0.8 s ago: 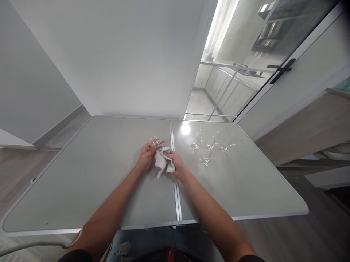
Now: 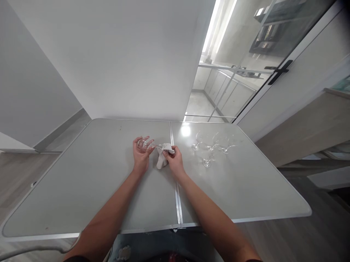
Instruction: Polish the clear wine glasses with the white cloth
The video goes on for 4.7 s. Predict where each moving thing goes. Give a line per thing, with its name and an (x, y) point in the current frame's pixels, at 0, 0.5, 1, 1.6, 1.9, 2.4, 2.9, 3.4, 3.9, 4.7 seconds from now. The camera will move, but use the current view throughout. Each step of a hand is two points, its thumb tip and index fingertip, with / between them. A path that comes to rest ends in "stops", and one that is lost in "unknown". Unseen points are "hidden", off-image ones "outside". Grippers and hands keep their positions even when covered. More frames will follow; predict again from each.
clear wine glass: (148, 145) (153, 147) (152, 146) (156, 147) (159, 150) (174, 155) (241, 160) (230, 158) (228, 159) (225, 162)
white cloth: (164, 155) (165, 157) (171, 156) (172, 168) (184, 160) (211, 172) (241, 185) (233, 176) (232, 177) (171, 168)
left hand: (152, 148)/(142, 139) (158, 152)/(147, 141) (156, 149)/(144, 139) (159, 151)/(148, 139) (163, 157)/(156, 141) (159, 150)/(153, 158) (162, 155)/(156, 161) (162, 155)/(157, 162) (162, 156)/(157, 162) (159, 158)/(160, 161)
right hand: (166, 151)/(170, 151) (166, 152)/(172, 153) (172, 149)/(174, 144) (168, 153)/(160, 152) (161, 156)/(162, 157) (167, 152)/(166, 152) (234, 160)/(234, 165) (224, 158)/(225, 162) (224, 160)/(227, 162) (158, 154)/(163, 159)

